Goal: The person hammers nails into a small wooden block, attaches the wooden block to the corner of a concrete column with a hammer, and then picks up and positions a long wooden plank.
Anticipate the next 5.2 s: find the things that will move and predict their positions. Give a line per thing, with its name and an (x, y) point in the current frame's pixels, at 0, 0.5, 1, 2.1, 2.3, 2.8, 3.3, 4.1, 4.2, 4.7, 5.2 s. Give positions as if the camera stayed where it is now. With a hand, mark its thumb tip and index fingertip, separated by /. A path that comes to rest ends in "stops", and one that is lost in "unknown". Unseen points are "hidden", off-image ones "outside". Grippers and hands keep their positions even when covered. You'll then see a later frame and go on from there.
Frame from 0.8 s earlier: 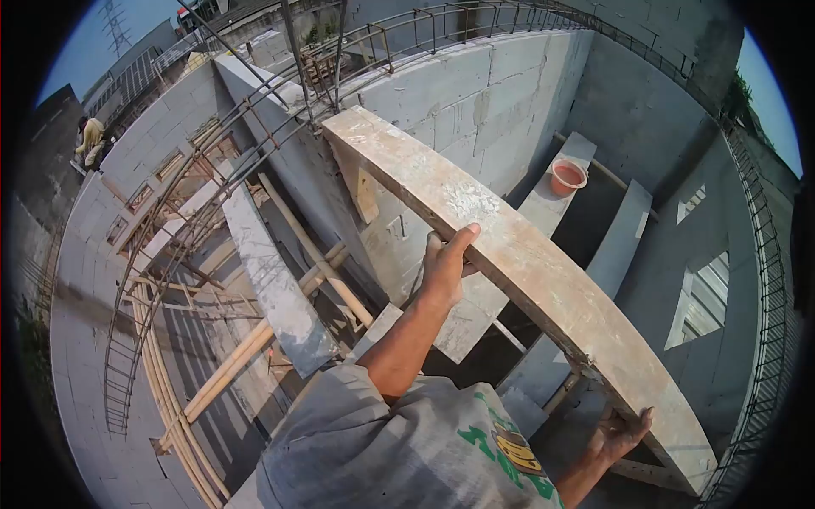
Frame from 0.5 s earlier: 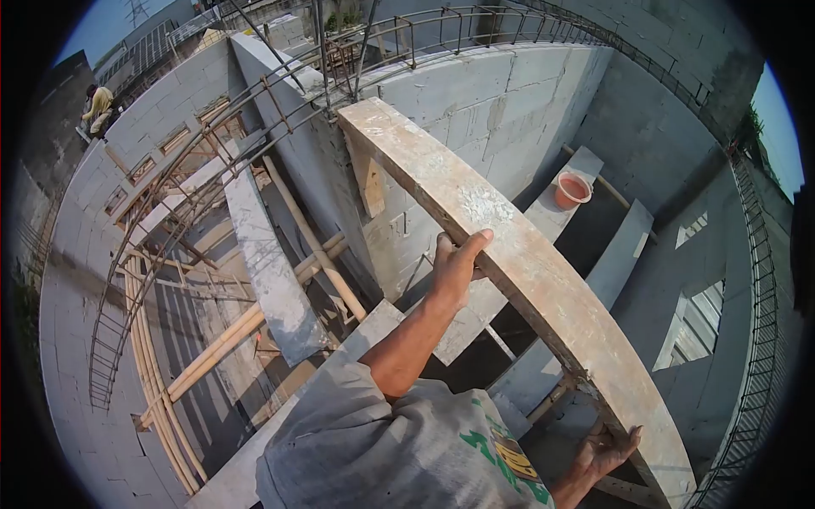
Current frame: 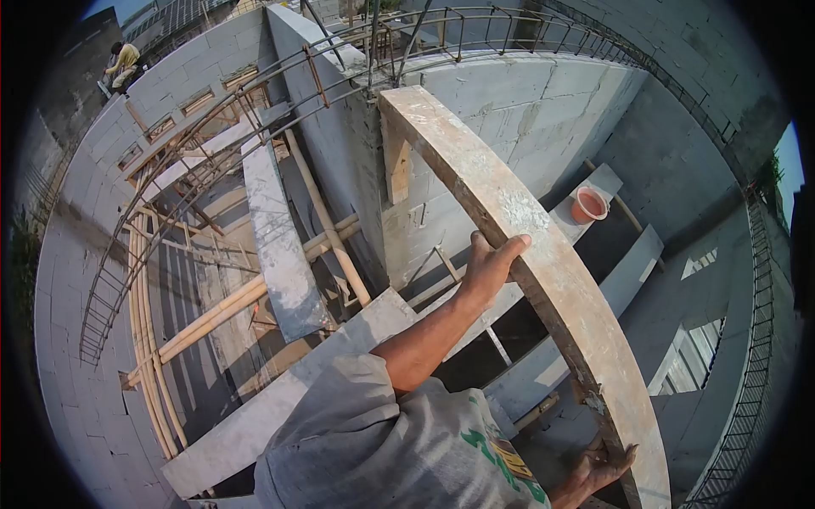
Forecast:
long wooden plank: (560, 280) (564, 284) (562, 281) (559, 263) (556, 261) (556, 259) (553, 251) (553, 256) (553, 256) (556, 259) (572, 301)
left hand: (523, 237)/(504, 233) (512, 230)/(499, 229) (494, 206)/(493, 204) (407, 98)/(402, 105) (404, 97)/(403, 103) (401, 97)/(401, 103) stops
right hand: (638, 448)/(629, 428) (637, 447)/(631, 425) (637, 447)/(631, 430) (641, 439)/(632, 425) (639, 438)/(631, 424) (639, 436)/(632, 422) (642, 429)/(635, 417) (644, 433)/(639, 421) (644, 434)/(640, 421) (639, 444)/(641, 428) (640, 460)/(635, 437)

